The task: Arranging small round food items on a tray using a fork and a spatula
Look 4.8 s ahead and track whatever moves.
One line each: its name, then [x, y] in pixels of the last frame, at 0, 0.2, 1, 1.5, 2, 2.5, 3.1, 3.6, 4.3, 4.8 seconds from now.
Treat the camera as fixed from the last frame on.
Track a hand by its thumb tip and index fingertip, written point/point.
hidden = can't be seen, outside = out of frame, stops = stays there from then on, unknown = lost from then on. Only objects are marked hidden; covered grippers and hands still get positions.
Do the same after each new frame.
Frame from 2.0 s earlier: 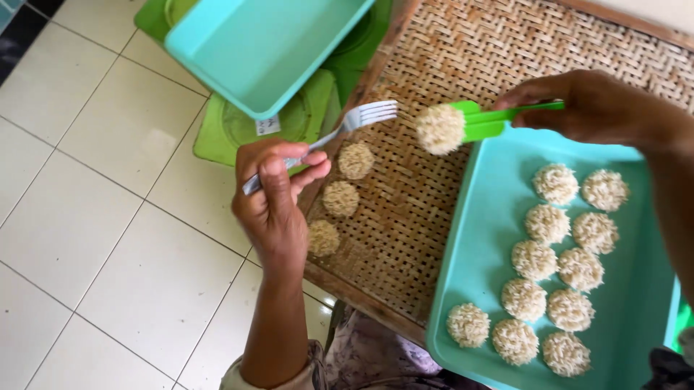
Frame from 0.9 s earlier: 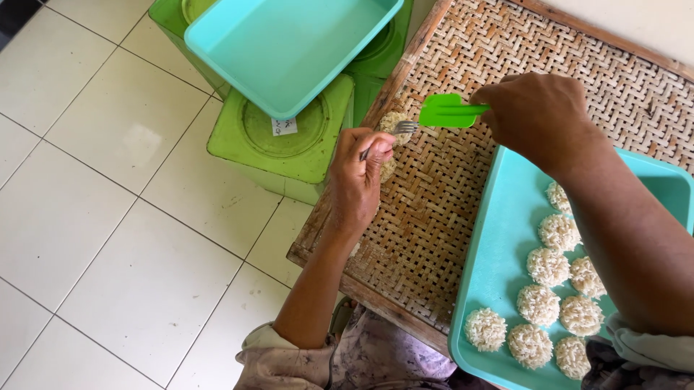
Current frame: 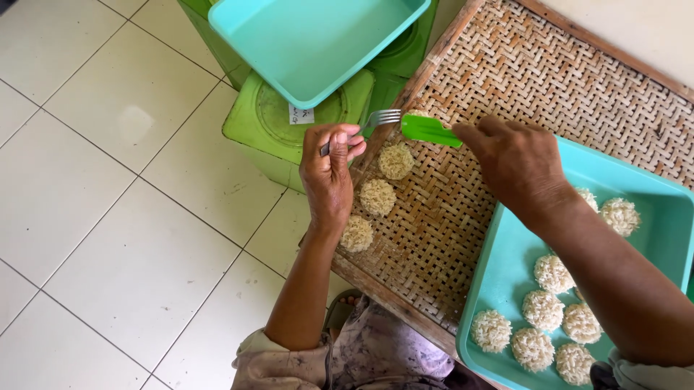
metal fork: [363, 130] [365, 135] [378, 128] [387, 121] [354, 119] [330, 129] [332, 134] [333, 134] [337, 134] [338, 137]
green plastic spatula: [442, 132] [450, 118] [473, 133] [468, 122] [442, 100] [424, 107] [420, 106] [417, 107] [433, 120] [443, 118]
left hand: [343, 137]/[351, 127] [353, 141]/[356, 132] [360, 126]/[371, 123] [374, 125]/[378, 117] [336, 131]/[341, 121] [315, 140]/[321, 130] [312, 145]/[321, 136] [312, 146]/[322, 138] [315, 149]/[323, 139] [315, 152]/[325, 141]
right hand: [481, 132]/[457, 124] [482, 123]/[465, 112] [514, 136]/[493, 128] [502, 118]/[482, 107] [484, 94]/[458, 83] [484, 86]/[445, 83] [480, 78]/[430, 76] [484, 79]/[433, 81] [479, 102]/[447, 96] [488, 100]/[464, 94]

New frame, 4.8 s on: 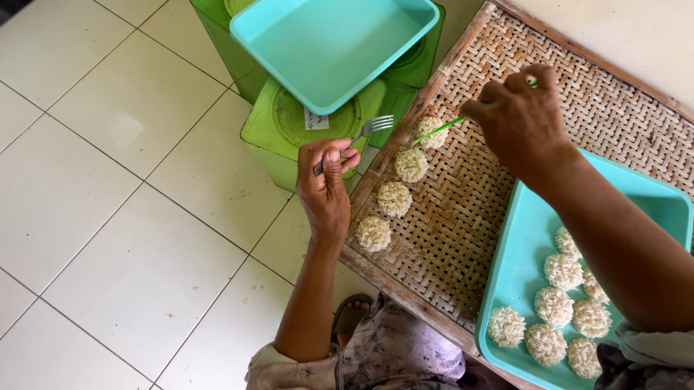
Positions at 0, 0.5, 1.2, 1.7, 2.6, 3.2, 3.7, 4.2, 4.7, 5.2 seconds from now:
metal fork: [357, 139] [358, 141] [491, 223] [511, 241] [499, 239] [502, 228] [502, 227] [504, 228] [499, 227] [491, 220]
green plastic spatula: [448, 125] [461, 128] [642, 300] [573, 361] [571, 257] [609, 180] [553, 173] [576, 197] [585, 174] [578, 171]
round rice cake: [506, 327] [506, 327] [506, 327] [506, 327] [546, 205] [543, 176] [539, 184] [558, 187] [565, 183] [536, 190]
left hand: [336, 152]/[344, 143] [340, 153]/[347, 144] [460, 230]/[472, 221] [483, 247]/[492, 237] [468, 246]/[480, 233] [473, 237]/[482, 225] [472, 236]/[483, 224] [473, 237]/[484, 223] [469, 234]/[480, 221] [462, 228]/[472, 216]
right hand: [490, 108]/[468, 103] [506, 111]/[480, 113] outside/[686, 312] outside/[592, 357] [636, 292]/[597, 255] [651, 199]/[631, 175] [608, 180]/[577, 165] [637, 214]/[598, 198] [637, 194]/[609, 172] [630, 193]/[600, 166]

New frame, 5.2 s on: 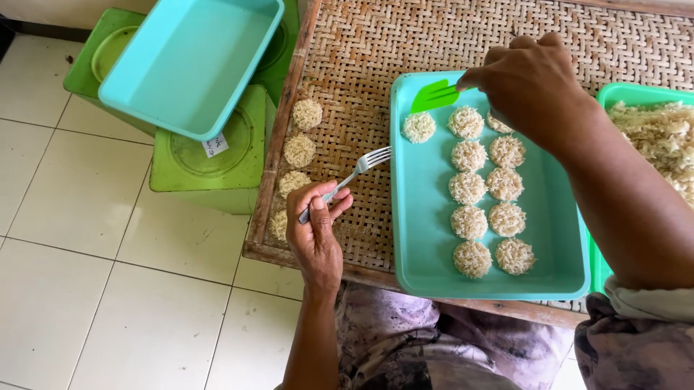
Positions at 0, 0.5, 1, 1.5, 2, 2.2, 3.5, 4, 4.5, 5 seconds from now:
metal fork: [346, 181] [337, 176] [336, 180] [332, 187] [331, 189] [336, 182] [319, 108] [256, 92] [281, 83] [299, 78]
green plastic spatula: [445, 93] [453, 93] [418, 125] [408, 119] [419, 119] [457, 97] [432, 124] [400, 85] [331, 78] [333, 69]
round rice cake: [419, 127] [419, 127] [419, 134] [416, 135] [424, 134] [422, 130] [413, 107] [369, 69] [298, 72] [300, 69]
left hand: [321, 200]/[329, 184] [312, 200]/[319, 183] [312, 204]/[319, 187] [309, 210]/[316, 192] [308, 212]/[314, 194] [315, 202]/[323, 185] [304, 124]/[315, 107] [247, 110]/[252, 95] [270, 91]/[277, 79] [299, 97]/[306, 84]
right hand: [496, 92]/[460, 80] [489, 88]/[467, 79] [471, 118]/[454, 113] [460, 122]/[459, 125] [477, 117]/[471, 118] [505, 97]/[486, 88] [460, 158]/[438, 135] [435, 115]/[412, 95] [365, 84]/[342, 82] [372, 70]/[351, 70]

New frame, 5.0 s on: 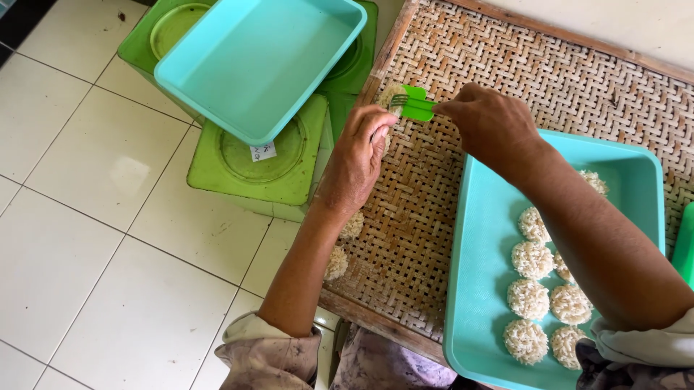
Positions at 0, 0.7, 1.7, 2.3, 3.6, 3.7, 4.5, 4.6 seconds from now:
metal fork: [388, 108] [344, 110] [353, 112] [360, 111] [333, 103] [332, 107] [310, 120] [308, 122]
green plastic spatula: [423, 105] [440, 88] [424, 101] [422, 105] [423, 94] [412, 104] [415, 88] [424, 74]
left hand: [382, 128]/[393, 116] [339, 115]/[342, 105] [340, 114]/[345, 107] [355, 110]/[352, 104] [325, 100]/[326, 101] [325, 104]/[324, 105] [300, 121]/[298, 120] [299, 122]/[297, 121]
right hand: [467, 118]/[442, 111] [483, 88]/[460, 79] [469, 107]/[452, 97] [464, 119]/[451, 109] [460, 105]/[445, 90] [452, 107]/[438, 93] [455, 74]/[442, 75] [470, 64]/[452, 63]

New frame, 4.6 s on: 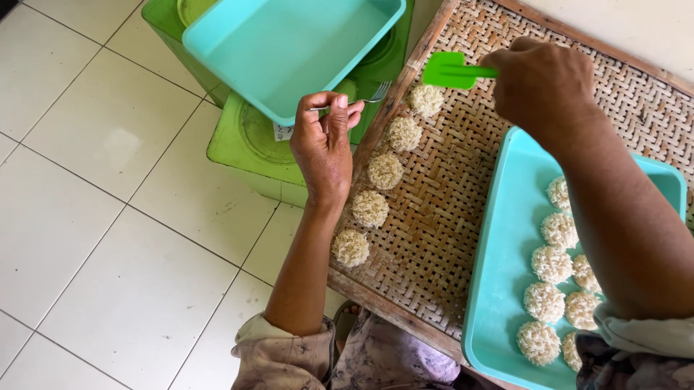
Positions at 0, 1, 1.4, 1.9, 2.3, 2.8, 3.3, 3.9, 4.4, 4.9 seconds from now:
metal fork: [354, 103] [353, 109] [355, 110] [357, 110] [357, 111] [358, 114] [355, 113] [353, 115] [353, 114] [428, 182]
green plastic spatula: [461, 71] [460, 108] [461, 111] [458, 115] [448, 115] [448, 116] [451, 108] [437, 74] [430, 84] [579, 126]
left hand: [345, 102]/[341, 102] [345, 110]/[341, 109] [347, 112]/[342, 109] [347, 110]/[343, 109] [349, 111]/[344, 110] [349, 114]/[345, 112] [347, 113]/[342, 111] [345, 115]/[343, 115] [344, 115]/[340, 115] [417, 197]/[415, 182]
right hand: [510, 66]/[490, 63] [506, 103]/[485, 97] [515, 107]/[492, 99] [514, 112]/[485, 101] [503, 120]/[472, 107] [500, 118]/[475, 110] [510, 102]/[483, 95] [479, 67]/[459, 60] [482, 68]/[452, 60] [642, 164]/[625, 126]

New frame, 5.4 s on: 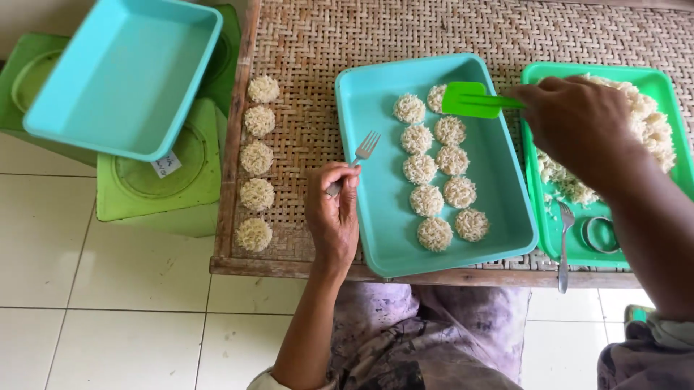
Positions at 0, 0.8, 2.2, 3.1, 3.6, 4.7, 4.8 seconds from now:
metal fork: [354, 164] [339, 146] [307, 144] stops
green plastic spatula: [483, 101] [439, 98] [406, 88] [369, 90] [380, 92] [383, 79] [378, 88]
round rice cake: [409, 108] [367, 106] [362, 104] [362, 105] [354, 95] [372, 107] [372, 107]
left hand: [355, 177]/[351, 168] [341, 163]/[336, 156] [306, 163]/[300, 151] stops
right hand: [528, 101]/[514, 85] [470, 89]/[457, 82] [426, 85]/[423, 82] [401, 74]/[397, 74] [421, 88]/[403, 83] [430, 85]/[398, 75] [416, 87]/[394, 76]

